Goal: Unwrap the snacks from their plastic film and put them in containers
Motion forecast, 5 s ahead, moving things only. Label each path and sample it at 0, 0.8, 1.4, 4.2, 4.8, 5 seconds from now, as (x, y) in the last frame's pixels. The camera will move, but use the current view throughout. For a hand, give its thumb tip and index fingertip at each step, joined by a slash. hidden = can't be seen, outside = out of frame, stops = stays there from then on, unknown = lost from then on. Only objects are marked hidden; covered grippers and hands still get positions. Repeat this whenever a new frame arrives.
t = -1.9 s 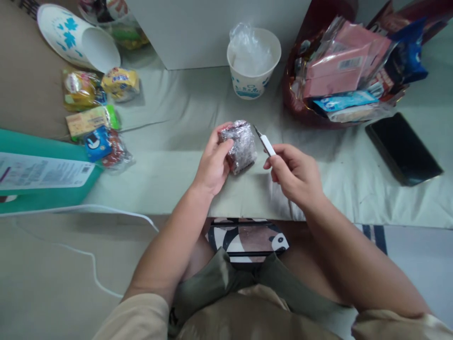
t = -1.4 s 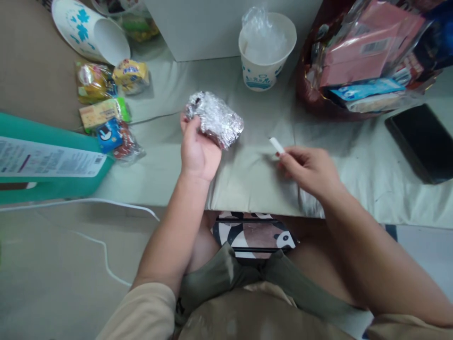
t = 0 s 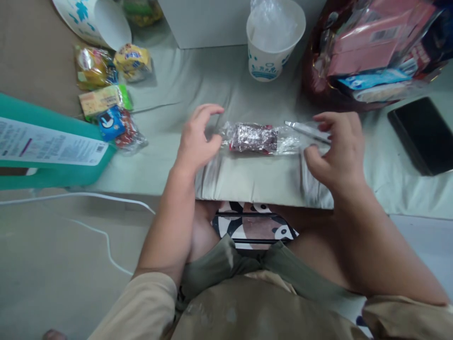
dark red snack pack: (251, 139) (241, 141) (226, 159) outside outside outside
clear plastic film: (260, 139) (238, 107) (206, 99) (250, 128) (238, 130) (227, 120)
left hand: (222, 137)/(222, 120) (191, 70)/(199, 100) (180, 68)/(184, 92) (211, 111)/(208, 127) (206, 122)/(205, 129) (190, 116)/(186, 107)
right hand: (306, 149)/(304, 126) (259, 145)/(246, 128) (236, 156)/(224, 152) outside (262, 157)/(263, 127) (260, 161)/(257, 160)

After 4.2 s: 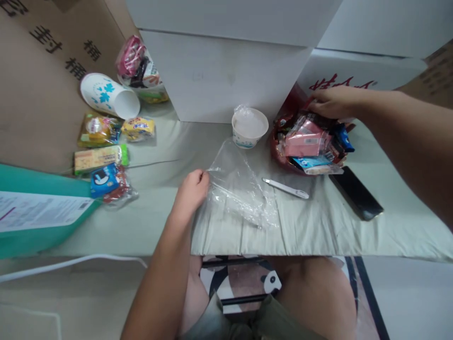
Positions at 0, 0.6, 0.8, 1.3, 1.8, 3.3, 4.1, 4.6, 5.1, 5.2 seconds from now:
dark red snack pack: (311, 107) (320, 124) stops
clear plastic film: (239, 187) (230, 187) (221, 182) (229, 196) (239, 185) (220, 196) (221, 192) (225, 192) (225, 196) (227, 197)
left hand: (207, 173)/(205, 186) (202, 181)/(201, 187) (191, 181)/(188, 174) (194, 183)/(192, 182) (218, 210)/(214, 185) (171, 172)/(164, 193) (192, 179)/(196, 188) (188, 179)/(190, 186) (187, 181)/(187, 196) (190, 182)/(188, 197)
right hand: (328, 82)/(323, 108) (251, 217)/(250, 192) (249, 216)/(246, 213) (258, 223)/(253, 196) (275, 197)/(266, 195) (267, 200)/(268, 199) (252, 200)/(249, 191) (274, 188)/(266, 185) (265, 196)/(263, 197) (270, 196)/(270, 196)

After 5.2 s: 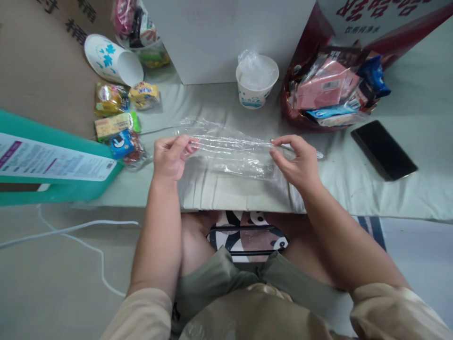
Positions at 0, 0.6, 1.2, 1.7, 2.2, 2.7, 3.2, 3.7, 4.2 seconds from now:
clear plastic film: (228, 151) (240, 155) (239, 152) (250, 175) (249, 173) (253, 163) (252, 177) (261, 186) (234, 183)
left hand: (190, 135)/(189, 152) (220, 145)/(216, 150) (236, 152)/(230, 150) (239, 161)/(239, 169) (243, 145)/(245, 162) (223, 137)/(225, 141) unknown
right hand: (273, 150)/(274, 151) (275, 157)/(273, 159) (252, 219)/(248, 208) (266, 151)/(268, 151) (267, 167)/(269, 169) (274, 157)/(277, 159) (264, 158)/(269, 165) (254, 159)/(261, 125) (234, 192)/(229, 166)

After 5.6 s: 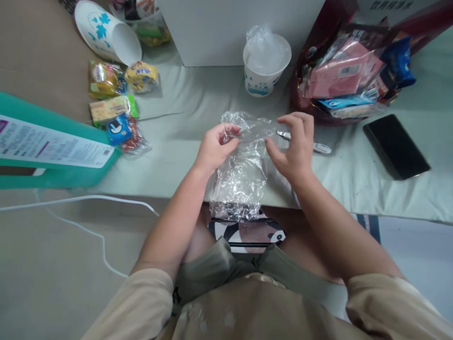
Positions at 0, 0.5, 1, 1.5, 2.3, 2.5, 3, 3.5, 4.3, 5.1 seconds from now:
dark red snack pack: (361, 35) (361, 35) (361, 35) (361, 35) (361, 35) (361, 35) (361, 35) (361, 35) (361, 33) outside
clear plastic film: (242, 165) (245, 135) (256, 138) (262, 161) (258, 156) (255, 156) (265, 143) (274, 14) hidden hidden
paper cup stuffed with plastic film: (266, 65) (266, 65) (266, 65) (266, 65) (266, 65) (266, 65) (266, 65) (266, 65) (263, 58) outside
red bowl full of snacks: (347, 77) (347, 77) (347, 77) (347, 77) (347, 77) (347, 77) (347, 77) (347, 77) (353, 71) outside
left hand: (239, 141)/(239, 131) (234, 136)/(224, 112) (242, 157)/(249, 144) (246, 140)/(241, 146) (239, 142)/(237, 145) (238, 140)/(238, 147) (266, 147)/(263, 136) (259, 47)/(267, 43) (266, 84)/(267, 71) outside
right hand: (263, 144)/(270, 123) (253, 146)/(262, 148) (265, 162)/(266, 145) (284, 146)/(279, 144) (281, 152)/(278, 149) (278, 150)/(276, 148) (282, 146)/(278, 143) (299, 134)/(295, 133) (365, 99)/(362, 103) outside

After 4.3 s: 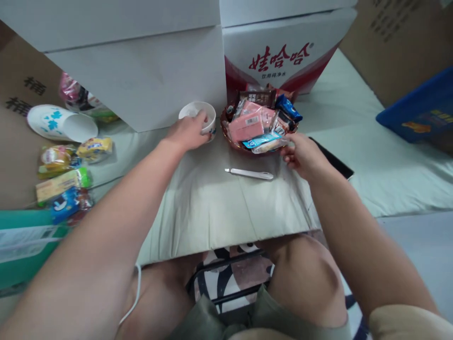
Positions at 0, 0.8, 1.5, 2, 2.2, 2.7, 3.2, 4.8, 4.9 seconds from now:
dark red snack pack: (256, 98) (383, 77) hidden hidden hidden hidden hidden hidden hidden
paper cup stuffed with plastic film: (199, 121) (360, 44) (365, 47) hidden hidden hidden hidden hidden hidden
red bowl full of snacks: (258, 123) (405, 112) (379, 80) (353, 42) (353, 42) hidden hidden hidden hidden
empty paper cup with blue print: (62, 124) (62, 124) (62, 124) (62, 124) (62, 124) (62, 124) (62, 124) (98, 167) (99, 168)
film-wrapped yellow snack bundle: hidden hidden hidden hidden hidden hidden (91, 68) hidden (130, 145)
film-wrapped pink snack pack: (70, 89) (70, 89) (70, 89) (70, 89) (70, 89) (70, 89) (65, 90) (143, 180) (143, 180)
film-wrapped dark brown snack pack: hidden hidden hidden hidden hidden hidden (100, 102) (162, 159) (162, 159)
film-wrapped green and white snack pack: (94, 98) (94, 98) (94, 98) (94, 98) (94, 98) (94, 98) (103, 92) (137, 157) (137, 157)
left hand: (207, 138)/(207, 127) (331, 73)/(343, 70) (321, 84)/(331, 83) (271, 95)/(276, 95) (250, 118)/(253, 116) (50, 196)/(32, 198) (84, 201)/(81, 204) (102, 188)/(100, 182) (109, 186)/(106, 178)
right hand: (280, 137)/(279, 139) (395, 150)/(390, 148) (369, 102)/(367, 106) (337, 82)/(339, 71) (331, 94)/(332, 83) (178, 179)/(180, 181) (99, 125)/(99, 115) (74, 82)/(110, 113) (78, 105)/(121, 123)

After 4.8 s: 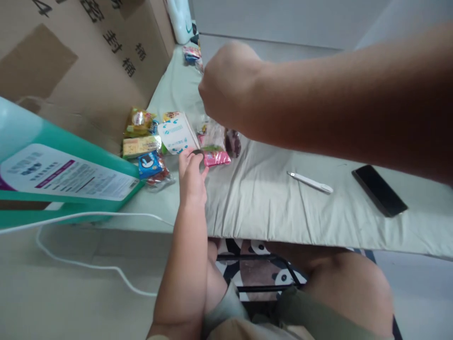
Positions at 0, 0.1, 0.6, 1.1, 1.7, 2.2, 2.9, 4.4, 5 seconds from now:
white utility knife: (310, 182) (310, 182) (310, 182) (310, 182) (305, 175) (348, 189) (316, 179) (313, 186) (296, 193)
empty paper cup with blue print: (177, 135) (178, 136) (173, 132) (265, 143) (305, 127) stops
clear plastic bowl: hidden (217, 91) (328, 144) (339, 147) stops
film-wrapped yellow snack bundle: hidden (225, 124) (233, 119) (233, 119) (235, 122) (214, 110) (293, 192) (285, 175) (270, 159)
left hand: (202, 155)/(196, 148) (205, 154)/(199, 147) (199, 145)/(175, 133) (266, 159)/(256, 140) (233, 141)/(226, 125) (206, 131)/(195, 117) (275, 186)/(276, 179) (278, 189)/(281, 183) (277, 169)/(257, 160)
right hand: (218, 60)/(223, 92) (218, 80)/(234, 103) (323, 168)/(325, 165) (335, 179)/(328, 173) (313, 180)/(308, 177) (328, 189)/(330, 193) (308, 186)/(288, 181) (315, 177)/(302, 193) (296, 190)/(296, 210)

